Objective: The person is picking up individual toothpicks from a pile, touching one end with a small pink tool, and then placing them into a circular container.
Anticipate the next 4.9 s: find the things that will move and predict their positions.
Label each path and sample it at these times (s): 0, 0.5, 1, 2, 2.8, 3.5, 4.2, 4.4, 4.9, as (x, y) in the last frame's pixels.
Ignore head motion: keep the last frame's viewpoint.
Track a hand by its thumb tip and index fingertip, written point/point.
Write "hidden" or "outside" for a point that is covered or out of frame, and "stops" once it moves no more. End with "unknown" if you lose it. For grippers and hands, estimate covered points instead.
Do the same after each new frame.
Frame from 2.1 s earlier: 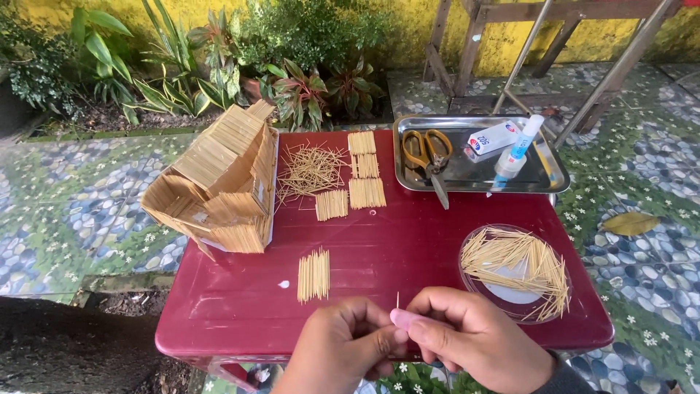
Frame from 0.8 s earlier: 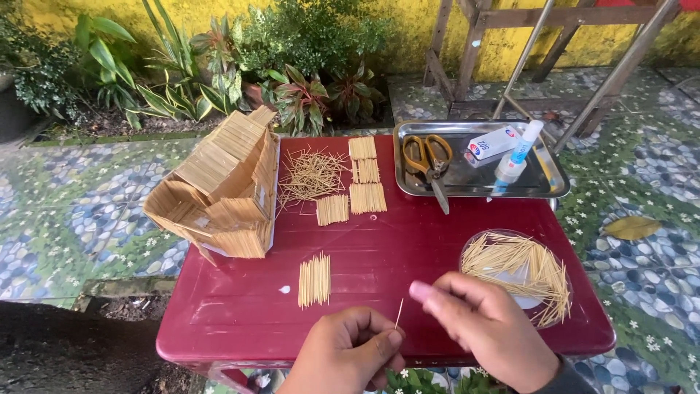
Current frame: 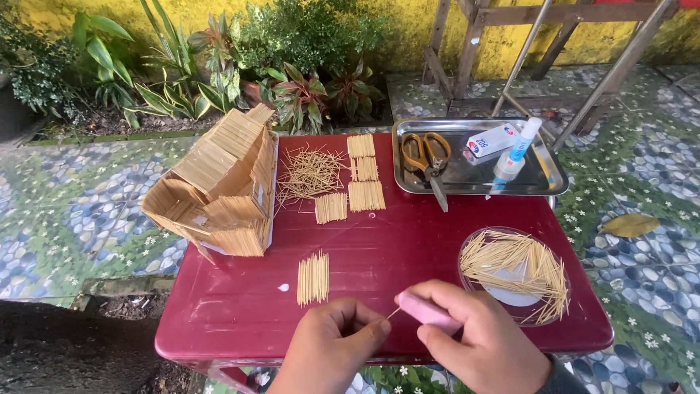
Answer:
small pink sanding block: (427, 312) (419, 314) (416, 331) (422, 311) (453, 270) (521, 278) (525, 266) (517, 261) (441, 297)
wooden toothpick: (390, 315) (378, 298) (401, 312) (398, 320) hidden hidden hidden hidden hidden
left hand: (388, 323)/(387, 334) (385, 314)/(386, 326) (404, 339)/(400, 342) (395, 332)/(402, 344) (294, 289)/(299, 286) (329, 296)/(333, 285) (354, 310)/(364, 300) (364, 309)/(373, 299) (404, 332)/(407, 321)
right hand: (421, 325)/(400, 304) (406, 319)/(410, 334) (396, 333)/(440, 357) (414, 313)/(421, 348) (446, 277)/(478, 312) (515, 291)/(535, 304) (513, 270)/(535, 294) (487, 266)/(488, 279) (408, 303)/(403, 315)

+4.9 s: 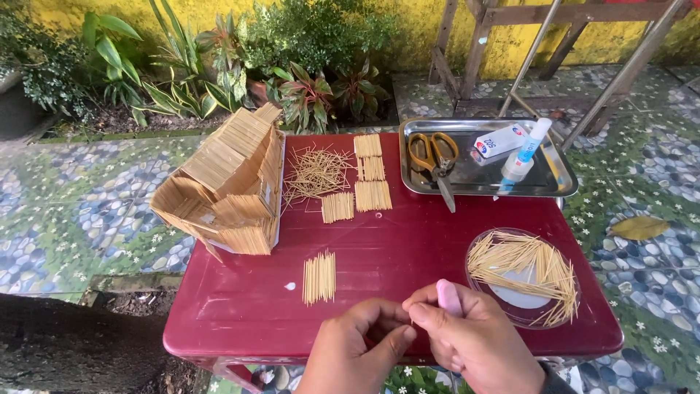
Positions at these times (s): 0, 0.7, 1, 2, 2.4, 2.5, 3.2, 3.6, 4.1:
small pink sanding block: (448, 297) (419, 326) (421, 316) (433, 281) (411, 313) (402, 321) (416, 294) (418, 294) (457, 266)
wooden toothpick: hidden (416, 315) (406, 323) (406, 319) (386, 306) (381, 302) (408, 321) (407, 320) hidden
left hand: (411, 331)/(414, 320) (412, 336)/(409, 339) (407, 332)/(406, 339) (403, 333)/(405, 347) (397, 322)/(393, 333) (392, 316)/(388, 330) (406, 340)/(405, 348) (405, 340)/(408, 351) (295, 286)/(296, 289)
right hand: (415, 302)/(410, 315) (414, 318)/(419, 342) (420, 311)/(425, 334) (427, 288)/(432, 311) (407, 314)/(400, 325) (398, 321)/(398, 337) (409, 297)/(414, 315) (415, 299)/(420, 316) (454, 273)/(457, 291)

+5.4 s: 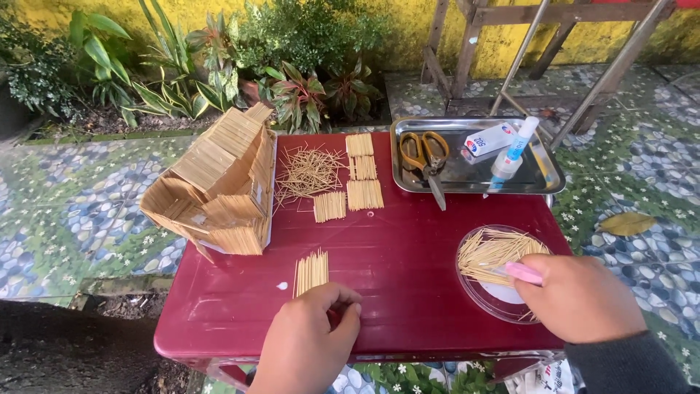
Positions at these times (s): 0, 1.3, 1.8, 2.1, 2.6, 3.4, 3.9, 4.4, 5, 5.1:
small pink sanding block: (525, 273) (419, 311) (413, 325) (421, 298) (417, 319) (426, 297) (415, 315) (426, 297) (417, 310) (432, 288)
wooden toothpick: hidden (386, 310) (400, 311) (392, 310) (397, 308) (398, 318) (372, 298) (392, 313) (401, 326) (405, 326)
left hand: (353, 311)/(361, 309) (374, 324)/(384, 329) (394, 329)/(394, 335) (388, 327)/(389, 340) (390, 330)/(391, 346) (387, 327)/(389, 337) (383, 307)/(381, 319) (392, 328)/(393, 339) (402, 340)/(402, 349) (403, 340)/(403, 350)
right hand: (520, 278)/(522, 282) (403, 315)/(409, 329) (393, 326)/(408, 349) (410, 307)/(410, 329) (401, 317)/(407, 344) (418, 307)/(400, 286) (405, 323)/(400, 328) (411, 306)/(409, 324) (403, 310)/(416, 335) (422, 297)/(424, 315)

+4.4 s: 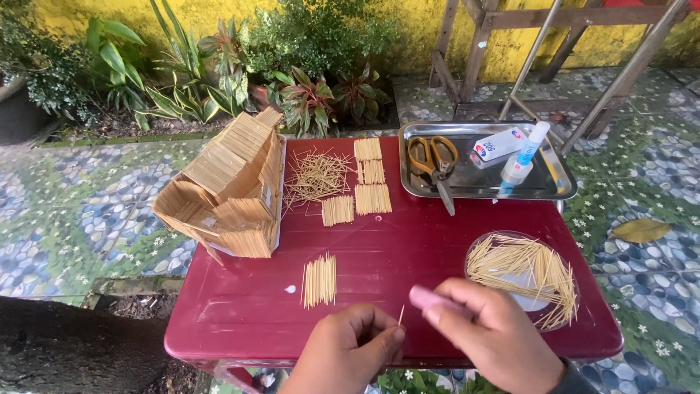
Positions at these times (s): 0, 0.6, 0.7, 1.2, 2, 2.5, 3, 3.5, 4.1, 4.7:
small pink sanding block: (435, 302) (426, 315) (441, 293) (455, 288) (462, 284) (467, 280) (469, 280) (481, 269) stops
wooden toothpick: (400, 317) (410, 331) (414, 331) hidden hidden hidden hidden hidden hidden hidden
left hand: (401, 333)/(402, 344) (411, 345)/(411, 354) (411, 345)/(412, 355) (333, 300)/(339, 296) (326, 284)/(331, 278) (339, 283)/(352, 281) (342, 283)/(355, 282) (336, 269)/(343, 283) (344, 283)/(355, 281) (351, 292)/(362, 293)
right hand: (420, 311)/(418, 329) (411, 315)/(425, 340) (431, 302)/(433, 320) (446, 298)/(448, 309) (454, 292)/(456, 301) (458, 288)/(455, 294) (460, 288)/(459, 295) (470, 267)/(472, 286) (469, 281)/(474, 296) (470, 281)/(474, 295)

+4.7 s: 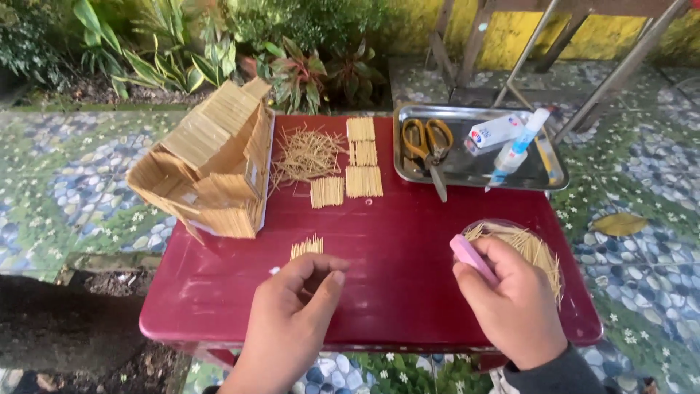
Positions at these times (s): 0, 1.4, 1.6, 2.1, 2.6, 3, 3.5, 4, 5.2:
small pink sanding block: (472, 259) (515, 267) (513, 257) (418, 304) (397, 307) (405, 293) (400, 303) (424, 272) (414, 278)
left hand: (337, 276)/(348, 277) (337, 278)/(349, 276) (346, 283)/(358, 279) (382, 302)/(381, 307) (385, 311)/(381, 310) (380, 315)/(380, 320) (380, 311)/(378, 328) (375, 307)/(377, 320) (379, 315)/(376, 335)
right hand: (461, 268)/(464, 282) (503, 268)/(526, 292) (489, 260)/(492, 275) (388, 312)/(391, 319) (386, 306)/(390, 336) (398, 295)/(401, 324) (390, 302)/(389, 321) (419, 278)/(401, 271) (402, 285)/(399, 306)

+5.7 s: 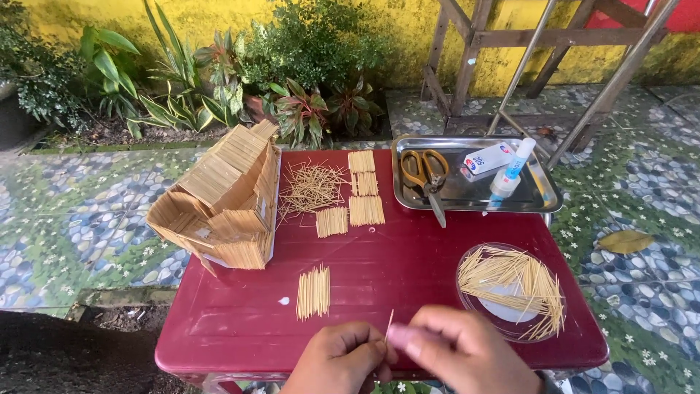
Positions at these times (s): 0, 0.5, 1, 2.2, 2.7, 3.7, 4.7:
small pink sanding block: (405, 337) (439, 300) (522, 256) (529, 295) (537, 282) (418, 312) (414, 324)
wooden toothpick: hidden hidden hidden hidden hidden (376, 312) (391, 330)
left hand: (385, 347)/(394, 364) (292, 308)/(299, 310) (297, 303)/(299, 302) (327, 312)/(331, 309) (331, 312)/(339, 307) (384, 328)/(386, 323) (397, 349)/(392, 353)
right hand: (394, 335)/(401, 361) (428, 302)/(421, 303) (518, 267)/(511, 272) (531, 305)/(541, 320) (525, 289)/(537, 311) (409, 311)/(416, 338) (402, 325)/(405, 343)

